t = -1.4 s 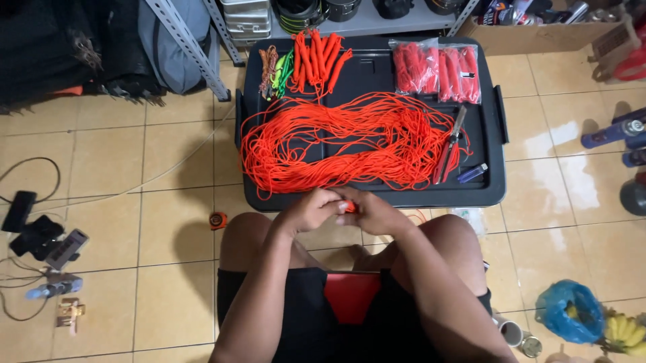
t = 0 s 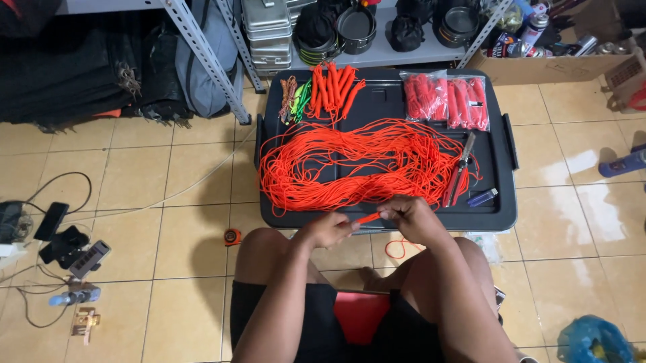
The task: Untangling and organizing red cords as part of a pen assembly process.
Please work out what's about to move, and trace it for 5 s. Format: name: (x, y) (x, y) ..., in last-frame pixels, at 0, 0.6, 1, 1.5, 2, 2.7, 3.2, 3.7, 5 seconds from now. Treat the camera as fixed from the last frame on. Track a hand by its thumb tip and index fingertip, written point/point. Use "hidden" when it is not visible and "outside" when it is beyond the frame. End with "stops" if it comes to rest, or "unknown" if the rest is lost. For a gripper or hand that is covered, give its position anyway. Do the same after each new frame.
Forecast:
small folded red-orange cord bundle: (364, 219) (345, 238) (352, 218) (337, 228) (323, 213) (328, 214) (330, 215) (331, 217) (345, 233)
left hand: (360, 226)/(352, 233) (367, 217)/(367, 229) (359, 210)/(362, 220) (345, 197)/(353, 205) (313, 180)/(321, 186) (319, 184)/(326, 189) (323, 186)/(330, 191) (323, 185)/(330, 191) (357, 205)/(363, 212)
right hand: (380, 216)/(376, 216) (365, 226)/(363, 228) (370, 217)/(364, 205) (371, 216)/(378, 183) (346, 241)/(343, 225) (347, 251)/(339, 230) (348, 256)/(335, 232) (347, 256)/(338, 234) (364, 197)/(363, 205)

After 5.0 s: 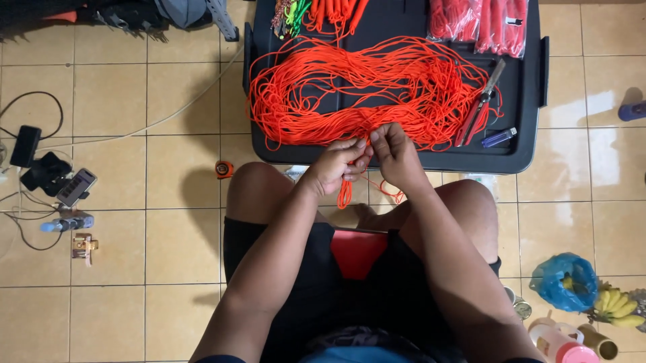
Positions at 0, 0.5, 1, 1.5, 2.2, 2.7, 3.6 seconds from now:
small folded red-orange cord bundle: (350, 173) (351, 172) (332, 150) (332, 149) (349, 158) (344, 176) (335, 165)
left hand: (366, 142)/(372, 150) (363, 136)/(370, 146) (326, 118)/(338, 125) (324, 117)/(335, 124) (358, 137)/(363, 149) (368, 148)/(369, 160) (355, 142)/(359, 154)
right hand: (376, 133)/(374, 142) (382, 129)/(381, 134) (339, 185)/(341, 184) (339, 187)/(341, 187) (370, 154)/(390, 110) (363, 160)/(364, 157) (391, 152)/(387, 149)

